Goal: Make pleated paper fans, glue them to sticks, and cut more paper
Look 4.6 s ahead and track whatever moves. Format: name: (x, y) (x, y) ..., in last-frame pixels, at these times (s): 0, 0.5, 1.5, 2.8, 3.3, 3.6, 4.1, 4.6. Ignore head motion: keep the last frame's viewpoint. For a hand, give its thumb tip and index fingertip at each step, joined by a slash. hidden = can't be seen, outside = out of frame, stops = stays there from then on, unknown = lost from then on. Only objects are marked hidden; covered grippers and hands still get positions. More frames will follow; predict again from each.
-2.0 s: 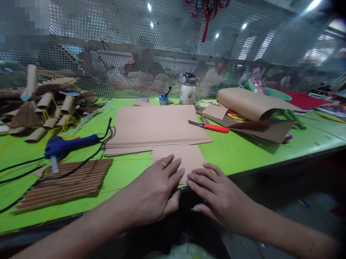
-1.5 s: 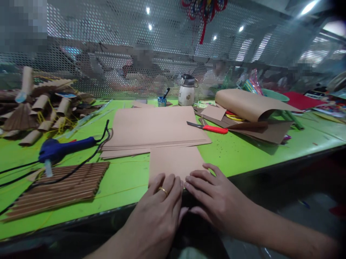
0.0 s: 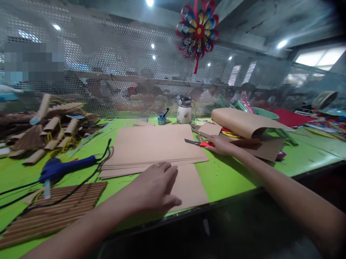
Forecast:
red utility knife: (202, 144) (214, 159) (216, 166) (240, 190) (250, 195) (256, 198) (242, 204) (241, 200)
small brown paper sheet: (181, 187) (178, 192) (177, 191) (179, 194) stops
left hand: (177, 200)/(178, 175) (175, 199)/(180, 163) (175, 175)/(179, 171) (183, 183)/(179, 181) stops
right hand: (205, 147)/(205, 145) (218, 163)/(217, 162) (222, 172)/(218, 166) (251, 200)/(239, 189) unknown

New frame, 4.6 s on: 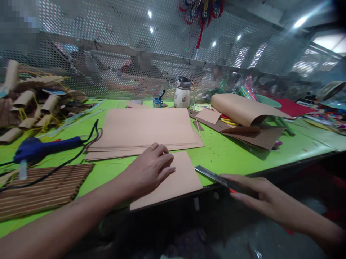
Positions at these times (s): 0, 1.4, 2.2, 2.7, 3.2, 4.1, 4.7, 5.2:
red utility knife: (232, 186) (238, 193) (238, 197) (239, 197) (239, 196) (241, 204) (238, 199) (230, 187)
left hand: (175, 168)/(171, 167) (175, 168)/(172, 166) (175, 169)/(171, 167) (175, 169)/(171, 167) (175, 169)/(171, 167) (176, 169)/(174, 166) (189, 171)/(193, 172) (190, 172)/(194, 171)
right hand: (234, 196)/(220, 176) (241, 204)/(227, 182) (242, 208)/(227, 186) (243, 208)/(227, 185) (242, 207)/(227, 185) (247, 216)/(231, 190) (246, 211)/(224, 186) (235, 197)/(216, 183)

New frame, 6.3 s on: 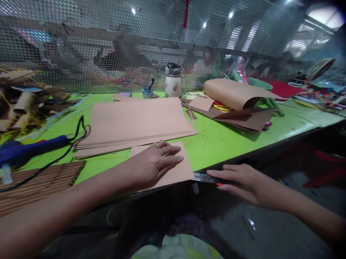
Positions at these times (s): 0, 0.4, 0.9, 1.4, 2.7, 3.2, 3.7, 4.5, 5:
red utility knife: (216, 180) (212, 182) (216, 194) (230, 182) (235, 186) (231, 186) (210, 187) (206, 187) (198, 188)
left hand: (173, 166)/(183, 160) (174, 165)/(184, 160) (176, 166)/(184, 160) (176, 162)/(180, 160) (189, 164)/(188, 165) (190, 165)/(187, 166) unknown
right hand: (224, 187)/(208, 174) (216, 188)/(201, 174) (228, 202)/(210, 185) (238, 190)/(225, 173) (243, 198)/(230, 179) (236, 196)/(223, 178) (211, 195)/(203, 181) (209, 196)/(208, 192) (202, 198)/(202, 194)

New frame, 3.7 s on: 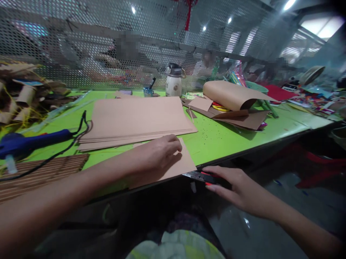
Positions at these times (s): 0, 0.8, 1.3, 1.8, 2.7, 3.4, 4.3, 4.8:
red utility knife: (210, 179) (205, 180) (198, 180) (188, 188) (170, 192) (197, 163) (204, 109) (208, 116)
small brown paper sheet: (165, 163) (166, 163) (165, 164) (166, 163) hidden (163, 166) (167, 161) (160, 168)
right hand: (210, 187)/(203, 174) (208, 187)/(207, 185) (202, 189)/(202, 186) (193, 195)/(193, 190) (176, 202)/(178, 198) (204, 170)/(201, 167) (204, 114)/(202, 110) (180, 111)/(179, 115)

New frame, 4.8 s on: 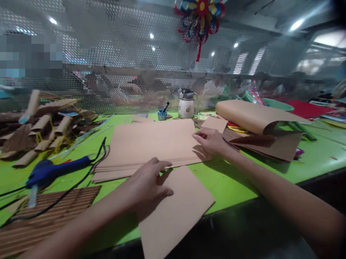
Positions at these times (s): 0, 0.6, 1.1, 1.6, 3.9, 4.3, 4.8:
small brown paper sheet: (174, 207) (179, 194) (179, 147) (181, 146) (190, 182) (192, 186) (193, 188)
small brown paper sheet: hidden hidden hidden hidden (215, 118) (244, 91) (223, 112)
left hand: (170, 190)/(172, 167) (172, 162)/(174, 152) (175, 151)/(168, 141) (178, 159)/(169, 144) (181, 170)/(183, 168) (183, 172)/(184, 175) (184, 172)/(183, 179)
right hand: (195, 136)/(194, 140) (190, 168)/(192, 167) unknown

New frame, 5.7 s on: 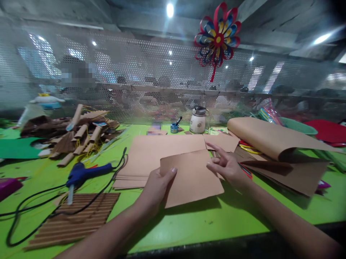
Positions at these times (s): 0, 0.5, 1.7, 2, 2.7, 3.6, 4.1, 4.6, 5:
small brown paper sheet: (191, 178) (187, 178) (213, 181) (220, 158) (215, 146) (187, 157) stops
pleated brown paper: (76, 219) (76, 219) (90, 216) (88, 213) (107, 203) (178, 202) (177, 193) (168, 176) (171, 179)
thin yellow string: hidden hidden hidden hidden hidden (189, 241) (195, 242) (203, 243) (205, 244)
left hand: (180, 167)/(182, 167) (172, 165)/(180, 166) (90, 229)/(109, 197) (90, 229)/(98, 212) (112, 213)/(122, 204) (190, 207)/(181, 212) (183, 196)/(179, 203) (172, 184)/(175, 179) (170, 184)/(177, 180)
right hand: (208, 164)/(206, 144) (215, 204)/(200, 183) (232, 186)/(225, 188) (241, 163)/(234, 164) (227, 145)/(227, 148) (200, 158)/(196, 153) (201, 184)/(198, 173) (196, 223)/(197, 222) (187, 219)/(178, 183)

